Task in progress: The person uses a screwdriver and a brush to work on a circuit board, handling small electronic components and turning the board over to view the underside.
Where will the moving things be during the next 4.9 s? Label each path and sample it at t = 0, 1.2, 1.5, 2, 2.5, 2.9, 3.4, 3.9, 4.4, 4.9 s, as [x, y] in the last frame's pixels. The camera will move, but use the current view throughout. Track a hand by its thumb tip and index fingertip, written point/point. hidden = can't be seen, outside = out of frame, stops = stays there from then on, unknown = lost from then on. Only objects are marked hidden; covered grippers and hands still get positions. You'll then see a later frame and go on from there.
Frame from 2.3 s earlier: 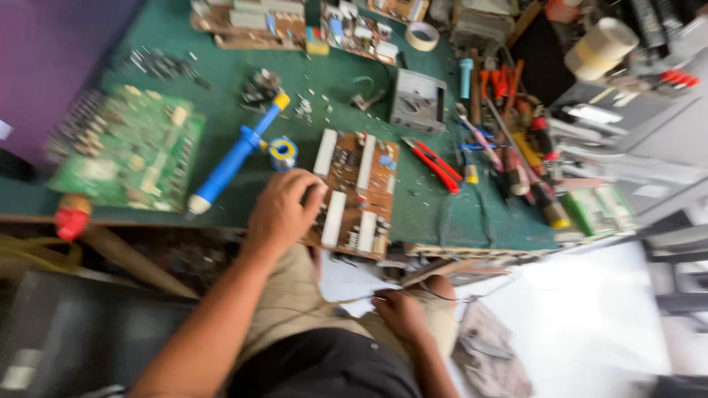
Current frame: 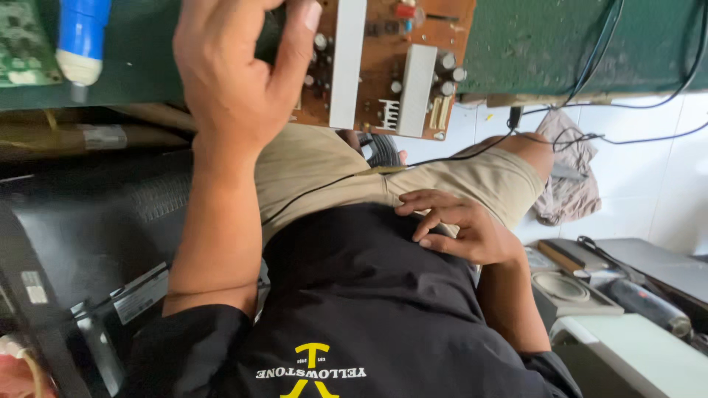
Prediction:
thin black cable with taped joint: [382, 170] [392, 158] [387, 161] [385, 160] [385, 155] [385, 152] [383, 153] stops
left hand: [305, 20]/outside [293, 4]/outside [293, 9]/outside [293, 9]/outside [294, 15]/outside [296, 12]/outside [295, 14]/outside [300, 15]/outside stops
right hand: [425, 248]/[417, 246] [408, 135]/[406, 131] [409, 142]/[406, 136] [412, 143]/[408, 140] unknown

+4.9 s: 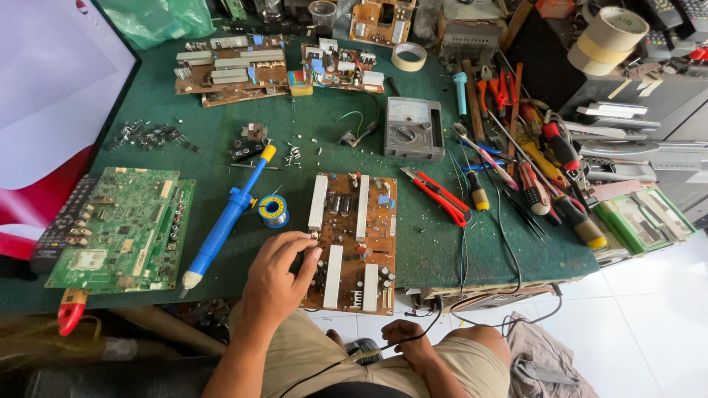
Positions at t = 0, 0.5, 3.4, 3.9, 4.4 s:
thin black cable with taped joint: [365, 354] [365, 355] [374, 337] [365, 342] [367, 342]
right hand: [389, 345]/[384, 339] [393, 341]/[386, 339] [365, 354]/[366, 347] [363, 341]/[366, 342] [381, 339]/[389, 343]

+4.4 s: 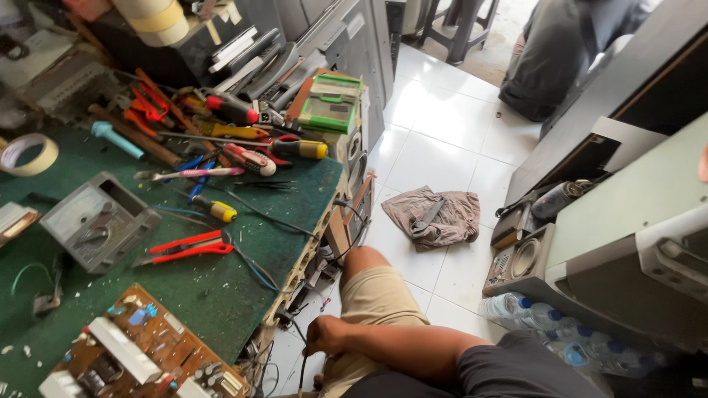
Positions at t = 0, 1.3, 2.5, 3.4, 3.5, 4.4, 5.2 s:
thin black cable with taped joint: [302, 374] [312, 388] outside stops
right hand: [302, 363]/[312, 355] [335, 341]/[312, 348] [296, 311]/[302, 314] [216, 319]/[215, 318] [218, 320]/[213, 320] [220, 325]/[215, 317] [228, 321]/[221, 313]

